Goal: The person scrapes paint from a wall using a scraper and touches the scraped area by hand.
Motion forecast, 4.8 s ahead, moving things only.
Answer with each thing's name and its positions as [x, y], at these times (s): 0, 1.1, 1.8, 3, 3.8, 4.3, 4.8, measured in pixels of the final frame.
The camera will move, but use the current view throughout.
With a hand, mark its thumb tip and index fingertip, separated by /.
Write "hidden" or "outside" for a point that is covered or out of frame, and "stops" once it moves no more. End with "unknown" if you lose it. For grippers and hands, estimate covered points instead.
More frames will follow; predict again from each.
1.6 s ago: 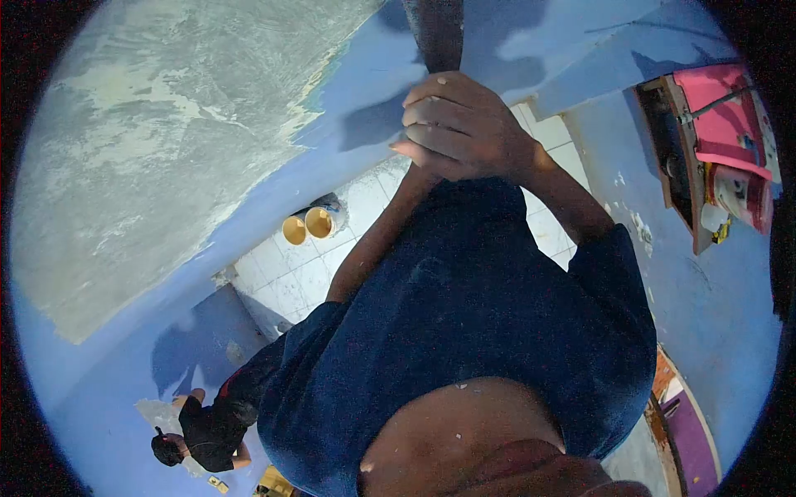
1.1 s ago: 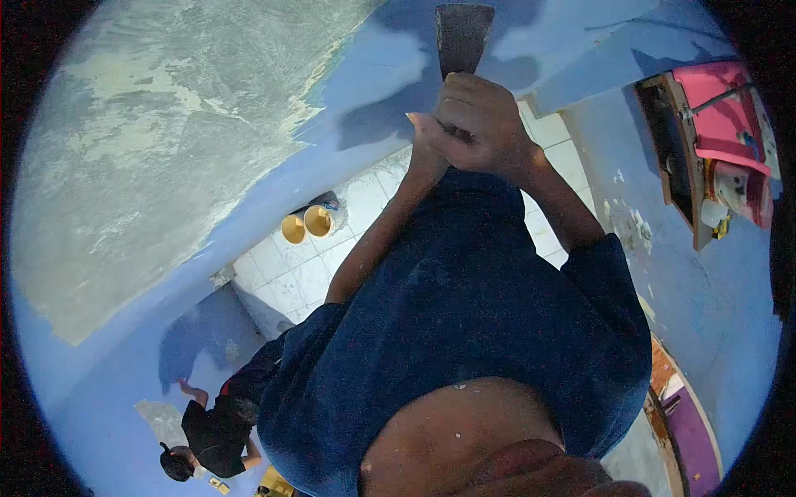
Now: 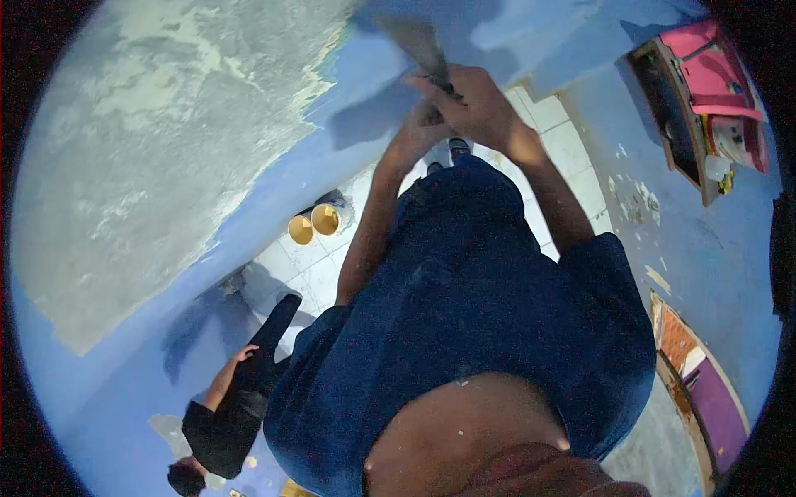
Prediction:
metal paint scraper with black handle: [433, 66] [441, 165] [482, 102] [476, 4] [439, 18] [438, 17] [433, 12]
left hand: [451, 113]/[451, 96] [436, 107]/[439, 93] [480, 37]/[474, 37] [382, 15]/[390, 12] outside/[462, 1] outside outside
right hand: [421, 95]/[418, 89] [453, 141]/[433, 139] [490, 86]/[466, 77] [486, 19]/[466, 27] [448, 39]/[438, 49] [461, 47]/[464, 68] [459, 50]/[451, 66]

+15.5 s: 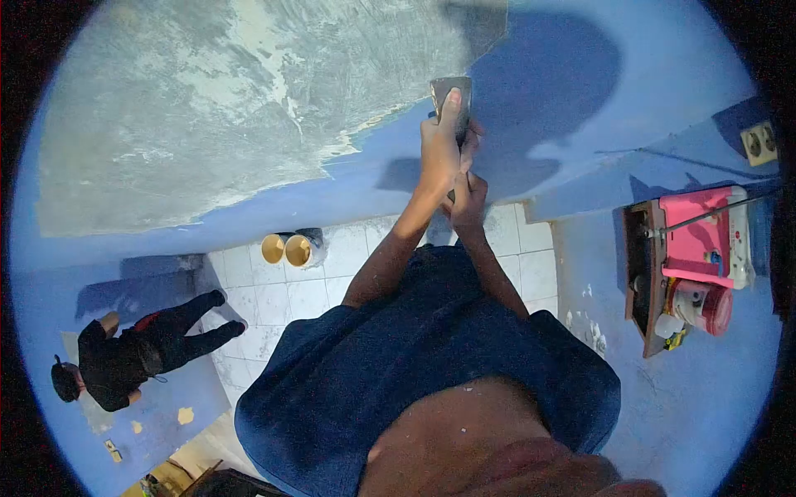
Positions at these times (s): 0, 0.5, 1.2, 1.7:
metal paint scraper with black handle: [459, 134] [458, 140] [466, 107] [491, 190]
left hand: [452, 91]/[476, 135] [451, 94]/[478, 136] [455, 60]/[485, 105] [398, 206]/[405, 211]
right hand: [454, 172]/[448, 191] [446, 186]/[451, 171] [460, 149]/[461, 159] [493, 218]/[490, 224]

